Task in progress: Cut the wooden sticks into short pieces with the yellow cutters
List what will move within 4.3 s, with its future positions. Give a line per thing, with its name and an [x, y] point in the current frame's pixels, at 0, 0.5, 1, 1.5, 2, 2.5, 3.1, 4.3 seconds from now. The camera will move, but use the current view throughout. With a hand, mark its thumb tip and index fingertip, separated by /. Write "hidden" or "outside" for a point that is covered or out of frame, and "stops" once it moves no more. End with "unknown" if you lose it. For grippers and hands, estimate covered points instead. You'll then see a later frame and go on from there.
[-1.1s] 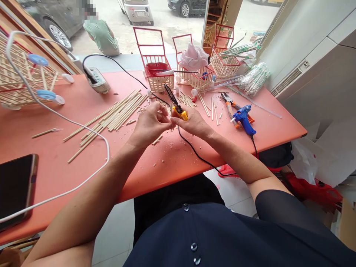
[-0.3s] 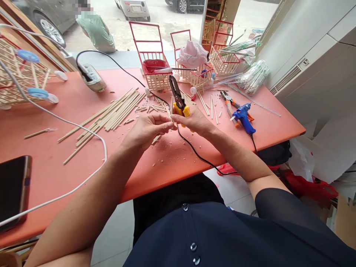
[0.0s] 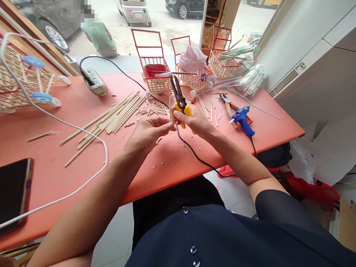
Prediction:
yellow-handled cutters: [180, 99] [177, 102] [177, 105] [175, 119] [175, 121] [175, 122] [175, 122] [175, 117]
thin wooden stick: [171, 111] [168, 112] [163, 107] [159, 105] [163, 110] [164, 111] [163, 112] [163, 108]
left hand: [183, 125]/[174, 127] [179, 126]/[175, 129] [172, 121]/[167, 120] [164, 119]/[159, 119] [167, 124]/[162, 122] [166, 123]/[162, 122] [166, 125]/[161, 123] [160, 125]/[158, 123]
right hand: [164, 113]/[173, 114] [164, 119]/[173, 116] [166, 115]/[175, 118] [168, 127]/[182, 129] [166, 130]/[184, 129] [165, 130]/[183, 130] [167, 130]/[182, 131] [172, 124]/[181, 125]

